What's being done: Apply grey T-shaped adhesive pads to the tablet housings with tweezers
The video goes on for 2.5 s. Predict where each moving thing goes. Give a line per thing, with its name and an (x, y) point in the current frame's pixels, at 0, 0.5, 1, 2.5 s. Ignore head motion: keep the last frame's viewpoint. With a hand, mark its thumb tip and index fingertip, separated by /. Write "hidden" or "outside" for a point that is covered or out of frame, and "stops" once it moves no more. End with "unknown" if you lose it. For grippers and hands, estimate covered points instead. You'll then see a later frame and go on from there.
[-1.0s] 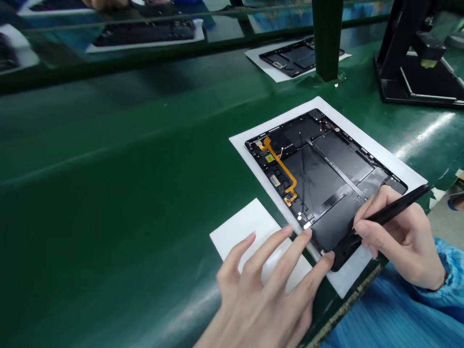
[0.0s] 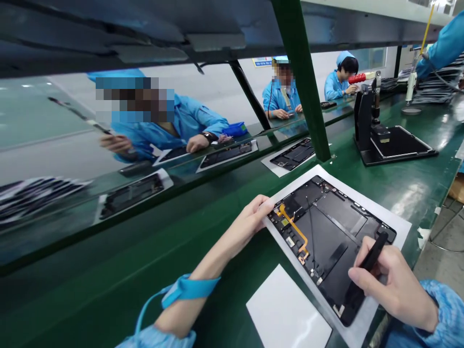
black tablet housing on white paper: (330, 240) (197, 187) (163, 224) (98, 264)
black tablet housing on white paper: (296, 155) (296, 155) (296, 155) (258, 172)
left hand: (278, 200)/(278, 207) (128, 196)/(137, 201) (161, 243)/(154, 238) (275, 340)/(299, 320)
right hand: (347, 270)/(360, 282) (348, 272)/(362, 288) (340, 265)/(357, 280) (239, 192)/(241, 183)

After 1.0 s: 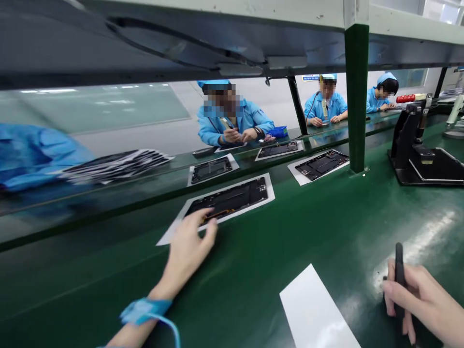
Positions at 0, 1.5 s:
black tablet housing on white paper: (226, 201) (181, 222)
black tablet housing on white paper: (322, 164) (296, 172)
left hand: (222, 216)/(217, 211) (307, 334)/(330, 322)
right hand: (375, 278)/(388, 301) (281, 186)/(283, 178)

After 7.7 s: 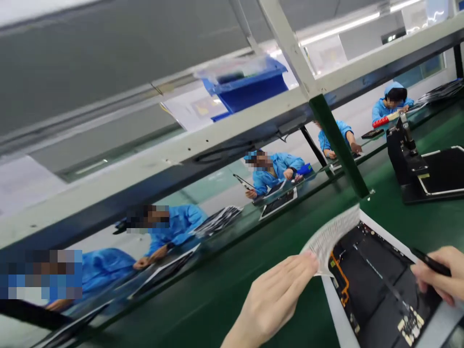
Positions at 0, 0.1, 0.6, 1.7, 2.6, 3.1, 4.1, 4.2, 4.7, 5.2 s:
black tweezers: (434, 265) (415, 262) (330, 231) (297, 229) (297, 268) (320, 301) (326, 296) (327, 295) (320, 297) (316, 285)
sheet of grey T-shaped adhesive pads: (330, 237) (326, 259) (321, 270) (291, 259) (309, 331) (308, 319) stops
left hand: (300, 282)/(319, 271) (312, 297)/(330, 282) (304, 332)/(315, 304) (272, 254)/(281, 251) outside outside/(330, 336) outside/(321, 318) outside/(324, 319) outside/(328, 323) outside/(334, 323)
right hand: (399, 269)/(418, 297) (384, 269)/(400, 298) (317, 247)/(325, 246) (279, 248)/(286, 249) (295, 282)/(312, 289) (303, 322)/(314, 325) (322, 315)/(321, 317) (322, 314)/(320, 316) (311, 322)/(314, 321) (297, 293)/(317, 304)

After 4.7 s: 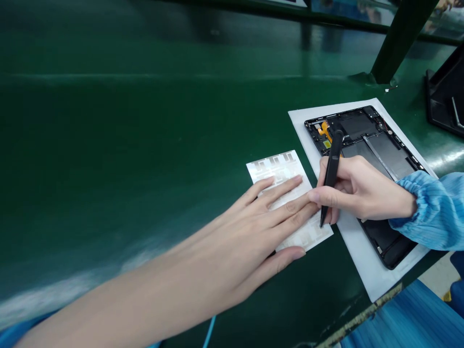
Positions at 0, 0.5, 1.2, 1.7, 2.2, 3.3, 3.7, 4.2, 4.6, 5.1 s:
black tweezers: (331, 177) (347, 162) (451, 247) (453, 258) (455, 260) (441, 248) (439, 241) (436, 241) (449, 260) (444, 243)
left hand: (300, 246)/(328, 204) (298, 239)/(319, 203) (360, 274)/(371, 266) (367, 270)/(375, 264) (359, 278)/(368, 264) (342, 290)/(362, 266) (340, 256)/(371, 247) (348, 258)/(369, 248) (348, 256)/(369, 251) (341, 261)/(369, 259)
right hand: (300, 200)/(324, 203) (299, 160)/(346, 186) (409, 229)/(426, 257) (404, 240)/(425, 266) (404, 240)/(424, 266) (389, 237)/(409, 259) (397, 232)/(416, 257) (394, 231)/(412, 259) (392, 251)/(410, 269) (404, 247)/(410, 254)

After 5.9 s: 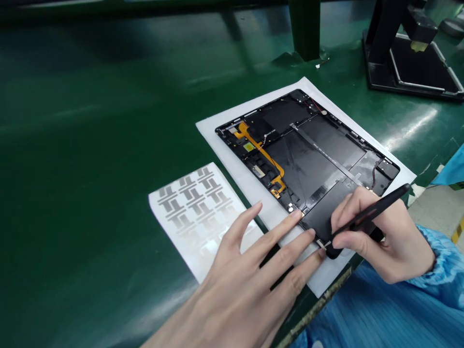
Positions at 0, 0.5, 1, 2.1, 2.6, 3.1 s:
black tweezers: (370, 213) (387, 196) (386, 204) (390, 186) (352, 171) (325, 160)
black tablet housing on white paper: (307, 165) (307, 165) (307, 165) (313, 150) (105, 60) (77, 60)
left hand: (284, 275)/(324, 260) (284, 275)/(323, 253) (309, 283)/(340, 259) (202, 55)/(209, 59) outside outside
right hand: (330, 234)/(342, 241) (349, 211)/(359, 222) (359, 214)/(361, 228) (383, 194)/(363, 201) unknown

